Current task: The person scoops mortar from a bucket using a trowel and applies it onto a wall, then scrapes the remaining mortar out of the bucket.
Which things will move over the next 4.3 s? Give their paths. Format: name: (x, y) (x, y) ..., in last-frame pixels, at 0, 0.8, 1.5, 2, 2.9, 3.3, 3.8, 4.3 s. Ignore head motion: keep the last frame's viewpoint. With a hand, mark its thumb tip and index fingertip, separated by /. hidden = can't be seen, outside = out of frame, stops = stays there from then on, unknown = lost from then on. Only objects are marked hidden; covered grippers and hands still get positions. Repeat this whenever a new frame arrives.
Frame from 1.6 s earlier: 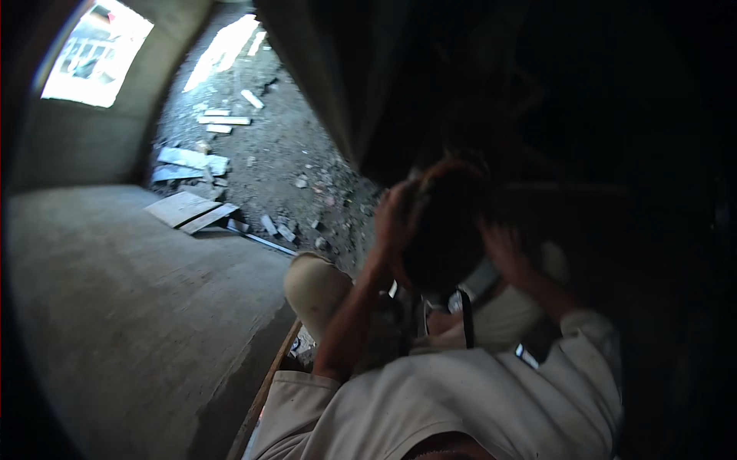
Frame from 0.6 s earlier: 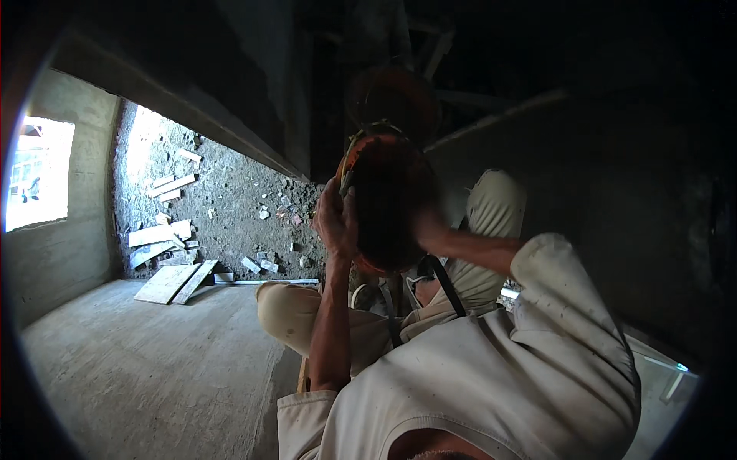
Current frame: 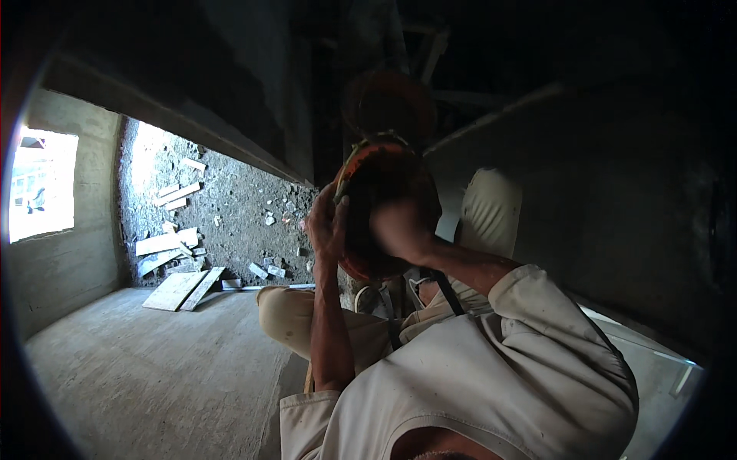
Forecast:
orange mortar bucket with yellow handle: (386, 201) (378, 210) (378, 207) (379, 210) (386, 212) (373, 205) (372, 215) (345, 205)
metal trowel with wooden handle: hidden (405, 218) (390, 209) (393, 227) (398, 257) (376, 211) (394, 199) (503, 213)
left hand: (342, 198)/(332, 184) (336, 195)/(323, 184) (335, 194)/(326, 182) (338, 196)/(329, 183) (346, 200)/(336, 184) (333, 191)/(322, 180) (334, 223)/(323, 209) (323, 229)/(287, 209)
right hand: (383, 224)/(383, 219) (417, 223)/(414, 211) (397, 223)/(397, 211) (388, 232)/(378, 219) (383, 245)/(380, 257) (398, 236)/(399, 230) (427, 229)/(421, 203) (556, 288)/(537, 249)

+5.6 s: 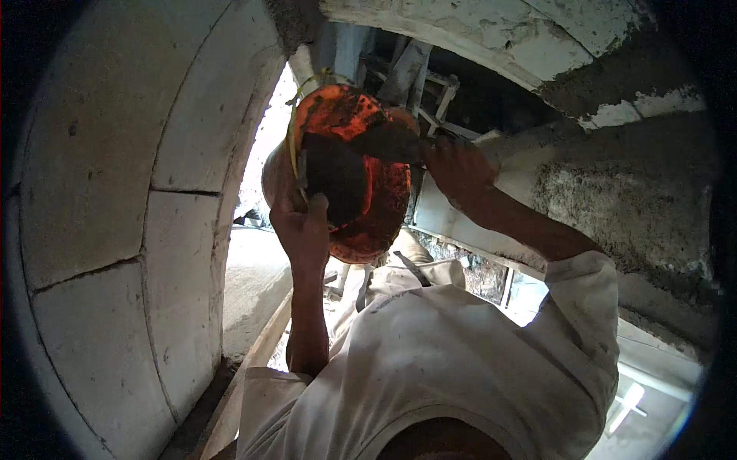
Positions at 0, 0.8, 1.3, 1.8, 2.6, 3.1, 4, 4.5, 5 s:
orange mortar bucket with yellow handle: (346, 175) (342, 193) (318, 185) (337, 190) (345, 184) (338, 196) (345, 169) (340, 174) (344, 187)
metal trowel with wooden handle: (397, 144) (359, 202) (387, 203) outside (369, 191) (359, 202) outside (390, 142) (352, 221)
left hand: (320, 198)/(291, 153) (308, 225)/(280, 177) (291, 221)/(270, 193) (317, 221)/(284, 191) (327, 221)/(289, 170) (313, 231)/(277, 190) (321, 204)/(288, 175) (325, 202)/(289, 153) (320, 228)/(283, 177)
right hand: (436, 160)/(426, 143) (409, 219)/(401, 195) (473, 208)/(457, 179) outside (401, 189)/(393, 176) (415, 209)/(411, 188) outside (441, 145)/(426, 130) (398, 217)/(393, 201)

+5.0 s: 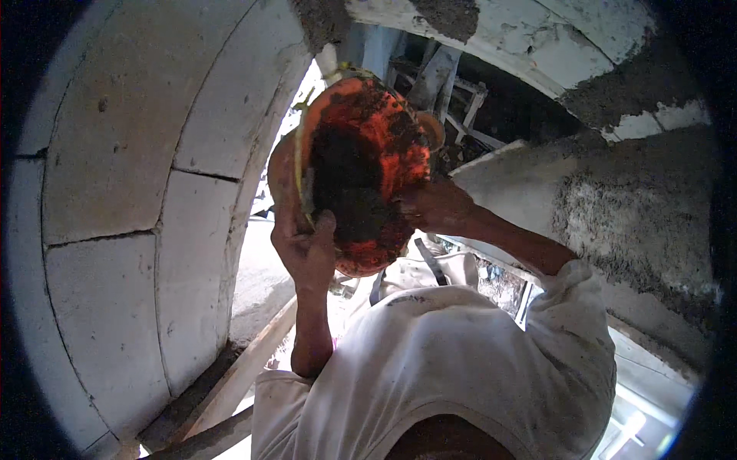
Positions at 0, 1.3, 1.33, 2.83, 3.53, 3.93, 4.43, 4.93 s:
orange mortar bucket with yellow handle: (357, 175) (358, 173) (355, 175) (360, 172) (371, 168) (369, 152) (382, 169) (377, 163)
metal trowel with wooden handle: (368, 214) outside (450, 2) (404, 199) hidden (444, 112) (389, 202) (403, 181)
left hand: (331, 213)/(299, 160) (328, 196)/(304, 158) (325, 199)/(300, 162) (319, 212)/(292, 167) (340, 201)/(314, 167) (340, 175)/(315, 130) (340, 211)/(309, 153) (331, 208)/(300, 152)

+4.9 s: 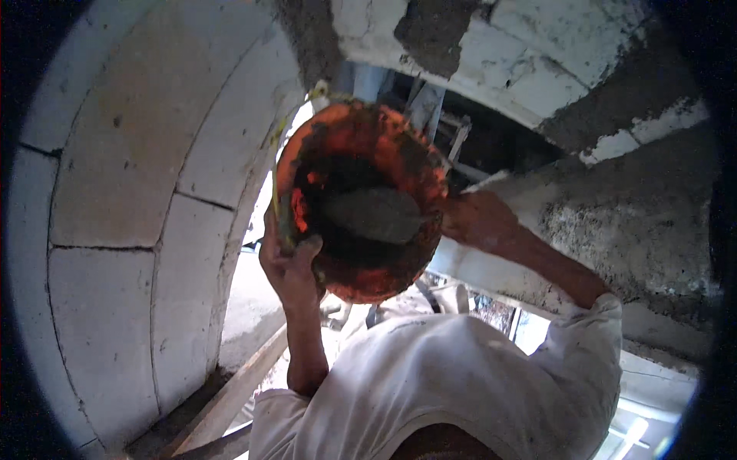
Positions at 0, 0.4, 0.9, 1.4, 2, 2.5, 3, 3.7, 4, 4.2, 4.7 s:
orange mortar bucket with yellow handle: (360, 200) (339, 192) (363, 193) (356, 184) (345, 213) (334, 207) (370, 197) (365, 199) (357, 209) (341, 204) (323, 200)
metal trowel with wooden handle: (386, 216) (411, 202) hidden (390, 133) (355, 244) (379, 208) hidden (386, 137) (362, 232) (349, 245) (375, 205)
left hand: (320, 241)/(292, 189) (302, 244)/(280, 208) (329, 223)/(305, 184) (336, 212)/(301, 155) (308, 252)/(275, 198) (283, 247)/(262, 207) (326, 236)/(301, 188) (328, 224)/(304, 161) (325, 237)/(291, 178) (300, 240)/(269, 179) (278, 236)/(262, 195)
right hand: (445, 225)/(434, 201) (520, 185)/(505, 158) unknown

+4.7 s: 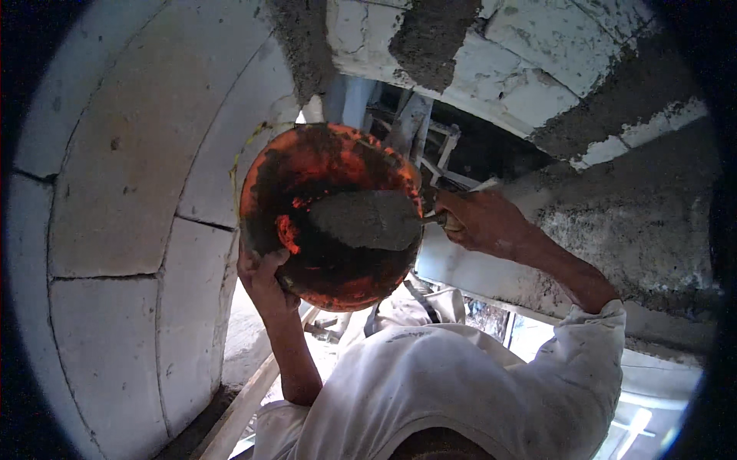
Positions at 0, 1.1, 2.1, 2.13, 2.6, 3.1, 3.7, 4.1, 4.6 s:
orange mortar bucket with yellow handle: (330, 216) (356, 220) (359, 209) (359, 208) (344, 231) (360, 226) (342, 188) (344, 202) (347, 206)
metal trowel with wooden handle: (380, 220) (441, 126) (361, 227) (364, 229) (381, 230) hidden (470, 210) (409, 236) (358, 221)
left hand: (287, 254)/(267, 212) (329, 248)/(305, 216) (319, 248)/(286, 197) (317, 249)/(284, 197) (288, 269)/(268, 225) (308, 273)/(281, 222) (299, 221)/(277, 175) (303, 237)/(277, 191) (314, 255)/(278, 212)
right hand: (452, 231)/(441, 206) (512, 141)/(502, 125) (408, 250)/(401, 231) (412, 247)/(406, 226) (477, 224)/(464, 189) (619, 4)/outside (502, 263)/(490, 227) (477, 295)/(454, 247) (412, 226)/(392, 203)

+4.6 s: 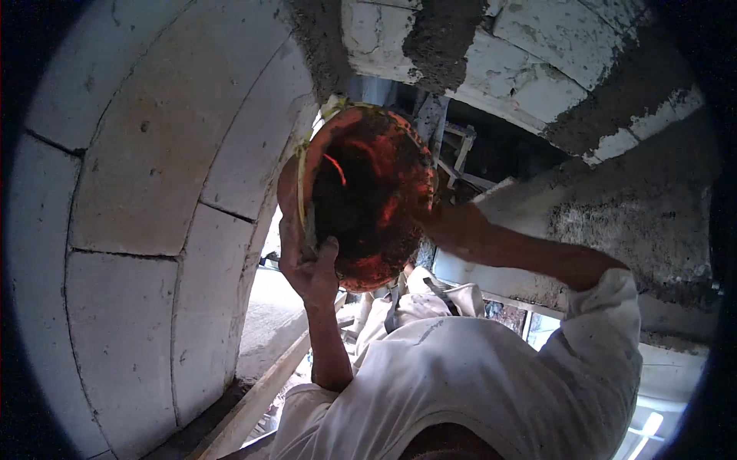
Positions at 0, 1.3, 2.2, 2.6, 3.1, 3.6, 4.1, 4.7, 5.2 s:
orange mortar bucket with yellow handle: (363, 195) (378, 188) (377, 191) (352, 211) (389, 192) (371, 170) (342, 171) (359, 128) (384, 174)
metal trowel with wooden handle: (374, 213) (405, 171) (383, 223) (401, 206) outside (554, 135) (395, 167) (391, 122) (355, 206)
left hand: (331, 243)/(296, 202) (350, 235)/(313, 192) (341, 241)/(305, 203) (296, 254)/(275, 215) (317, 241)/(293, 189) (315, 211)/(292, 177) (301, 216)/(275, 179) (329, 175)/(311, 141) (341, 203)/(325, 160)
right hand: (427, 217)/(407, 194) (447, 202)/(440, 176) (437, 237)/(432, 210) (497, 211)/(488, 163) (572, 15)/(566, 7) (579, 161)/(562, 168) (457, 235)/(446, 186) (419, 162)/(406, 137) (398, 236)/(380, 228)

